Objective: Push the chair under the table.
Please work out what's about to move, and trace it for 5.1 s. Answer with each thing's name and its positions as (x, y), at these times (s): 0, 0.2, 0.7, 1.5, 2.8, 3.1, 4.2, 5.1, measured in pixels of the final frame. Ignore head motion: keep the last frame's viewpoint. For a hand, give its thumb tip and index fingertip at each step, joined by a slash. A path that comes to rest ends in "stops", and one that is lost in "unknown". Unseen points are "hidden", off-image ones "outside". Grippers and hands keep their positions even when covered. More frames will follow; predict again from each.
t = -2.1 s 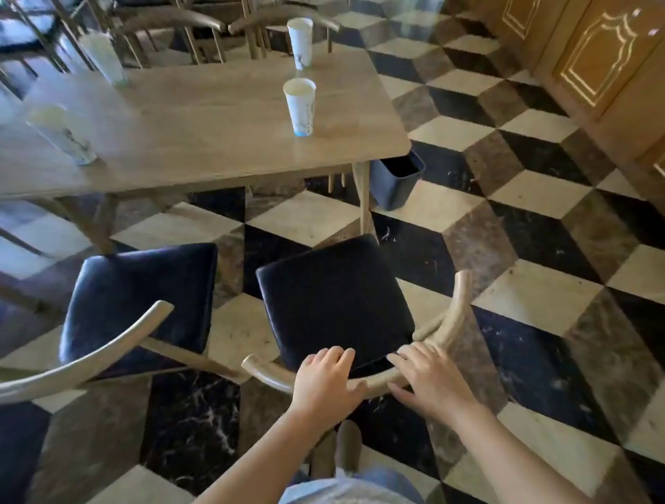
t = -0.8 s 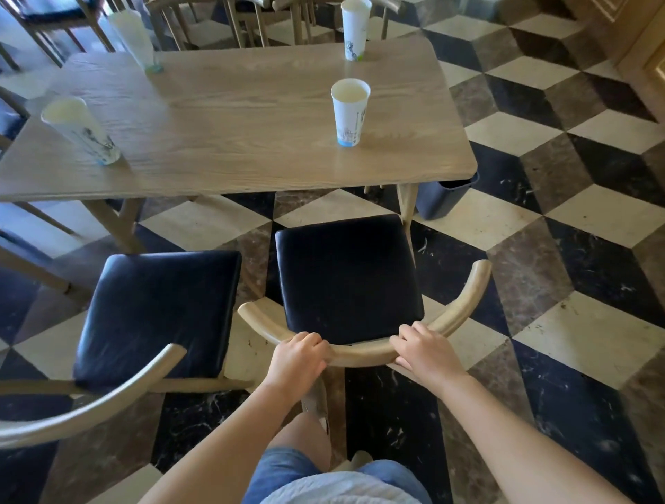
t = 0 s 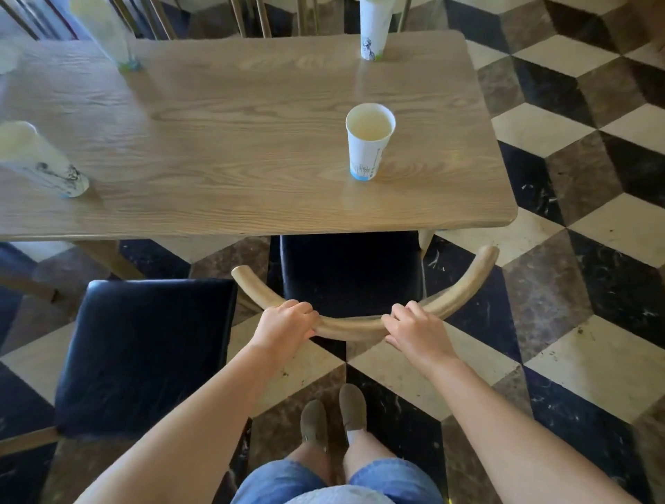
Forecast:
wooden chair with black seat: (353, 281) (353, 281) (355, 264) stops
wooden chair with black seat: (146, 353) (146, 353) (146, 353) (144, 356) (150, 361) (152, 340) (162, 281) (146, 282)
left hand: (312, 333)/(314, 319) (307, 340)/(312, 323) (282, 359)/(284, 335) outside outside outside (19, 341)/(28, 323) outside
right hand: (393, 350)/(395, 331) (390, 346)/(395, 329) (343, 353)/(347, 329) outside outside (26, 494)/(37, 475) (112, 330)/(115, 319) outside

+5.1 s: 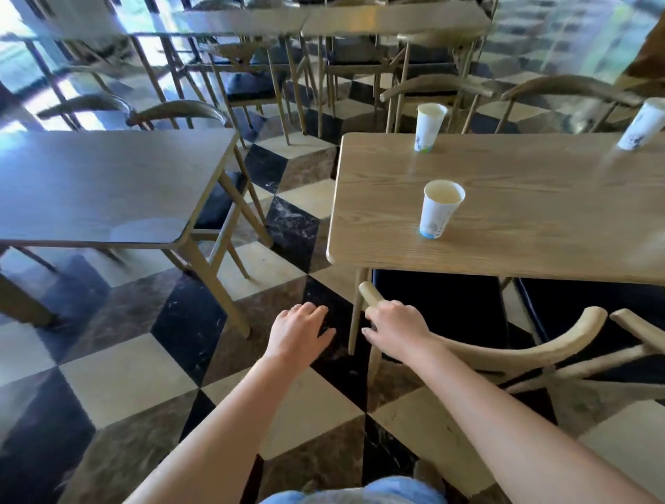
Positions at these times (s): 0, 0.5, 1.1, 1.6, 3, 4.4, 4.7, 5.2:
wooden chair with black seat: (442, 96) (442, 96) (442, 96) (442, 96) (442, 96) (432, 124) (431, 137) (428, 153)
left hand: (336, 325)/(327, 304) (263, 278)/(259, 260) (268, 162)/(265, 153) (276, 100)/(277, 93) (354, 27)/(359, 24) (443, 57)/(449, 61) (442, 67)/(445, 72) (445, 79)/(446, 81)
right hand: (360, 323)/(368, 315) (292, 275)/(302, 266) (284, 165)/(291, 162) (293, 106)/(301, 104) (362, 33)/(368, 33) (435, 64)/(436, 71) (422, 74)/(425, 80) (411, 81)/(415, 81)

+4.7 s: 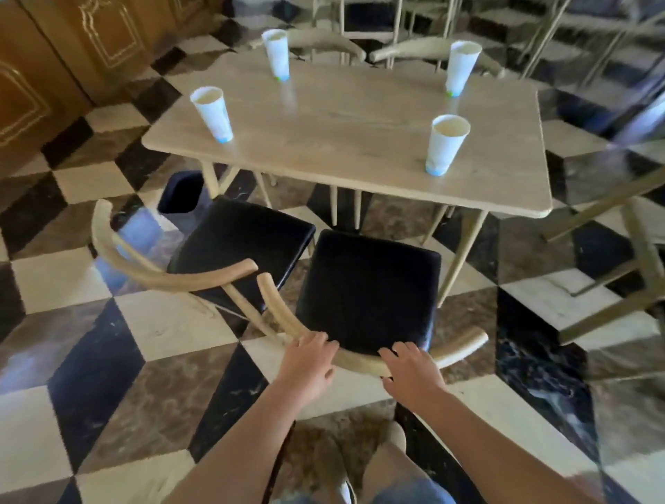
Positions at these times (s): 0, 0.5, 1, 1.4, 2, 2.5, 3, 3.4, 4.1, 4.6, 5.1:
wooden chair with black seat: (369, 296) (367, 298) (377, 269) (387, 246) (389, 243) (379, 242) stops
wooden chair with black seat: (237, 249) (237, 249) (237, 249) (237, 249) (237, 249) (237, 249) (237, 249) (215, 237) (212, 241) (224, 226) (242, 212)
left hand: (335, 364)/(338, 339) (321, 366)/(327, 349) (341, 320)/(345, 303) (357, 273)/(359, 260) (372, 251)/(376, 236) (262, 247)/(258, 243) (139, 265)/(142, 248) (124, 269)/(129, 249) (106, 265)/(120, 252) (132, 242)/(146, 229) (168, 220)/(179, 206)
right hand: (385, 374)/(382, 351) (399, 400)/(397, 377) (420, 352)/(414, 330) (430, 276)/(422, 267) (426, 268)/(425, 256) (287, 241)/(293, 235) (171, 267)/(177, 251) (162, 276)/(169, 261) (161, 300)/(165, 284) (188, 271)/(191, 254) (237, 238)/(232, 221)

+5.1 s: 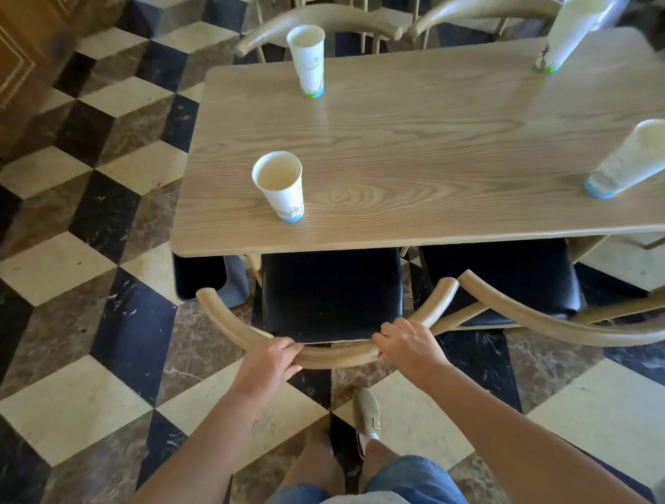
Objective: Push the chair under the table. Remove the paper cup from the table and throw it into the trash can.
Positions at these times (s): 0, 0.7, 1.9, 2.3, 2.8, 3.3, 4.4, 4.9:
wooden chair with black seat: (332, 296) (331, 290) (329, 278) stops
left hand: (294, 378)/(298, 351) (294, 359)/(298, 333) outside/(611, 475) outside outside outside outside outside
right hand: (405, 374)/(393, 355) (388, 347)/(386, 335) outside outside outside outside outside outside

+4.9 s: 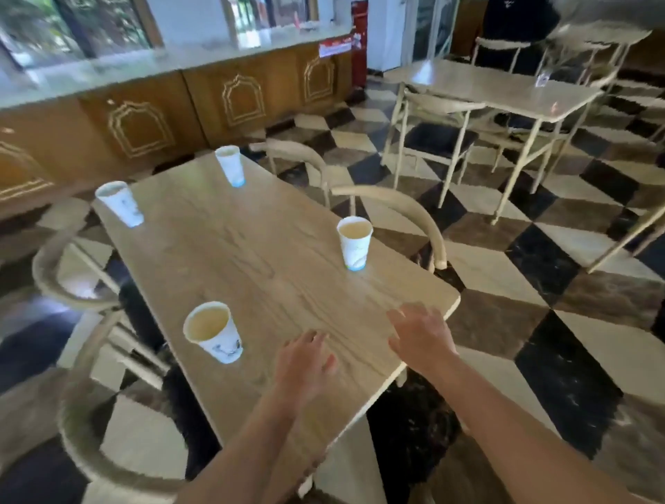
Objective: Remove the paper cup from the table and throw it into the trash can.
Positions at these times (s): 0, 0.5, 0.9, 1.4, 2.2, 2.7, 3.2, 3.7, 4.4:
white paper cup: (354, 243) (354, 243) (355, 239) (362, 246) (507, 225) (559, 204) (533, 159) (476, 136) (394, 114)
white paper cup: (214, 331) (214, 331) (212, 330) (275, 294) (466, 222) (518, 199) (501, 161) (455, 138) (382, 121)
left hand: (331, 360)/(325, 341) (268, 338)/(254, 323) (238, 355)/(232, 334) (278, 323)/(285, 302) (473, 239)/(482, 223) (527, 199)/(531, 191) (506, 161)/(509, 153) (462, 132)/(461, 130) (387, 117)/(386, 113)
right hand: (391, 327)/(387, 305) (385, 273)/(374, 256) (366, 253)/(359, 241) (383, 259)/(372, 247) (529, 241)/(525, 226) (575, 199)/(573, 196) (545, 152)/(542, 149) (483, 124)/(480, 128) (397, 102)/(391, 105)

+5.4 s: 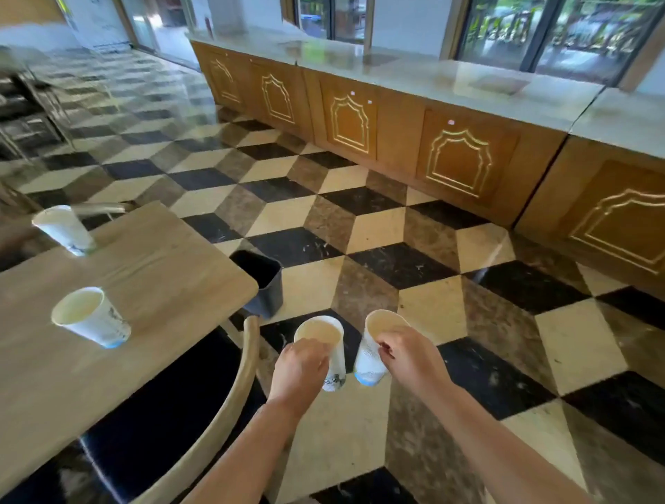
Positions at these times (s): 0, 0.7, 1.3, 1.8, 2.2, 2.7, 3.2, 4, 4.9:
white paper cup: (93, 318) (93, 318) (93, 318) (93, 318) (93, 318) (93, 318) (93, 318) (93, 318) (89, 292)
white paper cup: (377, 346) (325, 253) (277, 232) (267, 265) (266, 278) (265, 283) (265, 283) hidden hidden
white paper cup: (323, 350) (285, 259) (242, 236) (238, 267) (246, 279) (248, 278) (248, 278) hidden hidden
white paper cup: (64, 230) (64, 230) (64, 230) (64, 230) (64, 230) (64, 230) (64, 230) (64, 230) (87, 221)
left hand: (319, 359)/(325, 358) (284, 238)/(288, 231) (242, 208)/(244, 205) (238, 246)/(238, 244) (239, 259)/(239, 257) (229, 208)/(224, 209) (190, 183)/(180, 182) (123, 255)/(101, 257) (114, 271)/(112, 263)
right hand: (385, 347)/(391, 354) (319, 229)/(321, 230) (278, 207)/(279, 202) (262, 244)/(259, 245) (259, 255)/(258, 256) (242, 208)/(240, 209) (198, 173)/(188, 170) (109, 204)/(92, 203) (98, 203)/(98, 203)

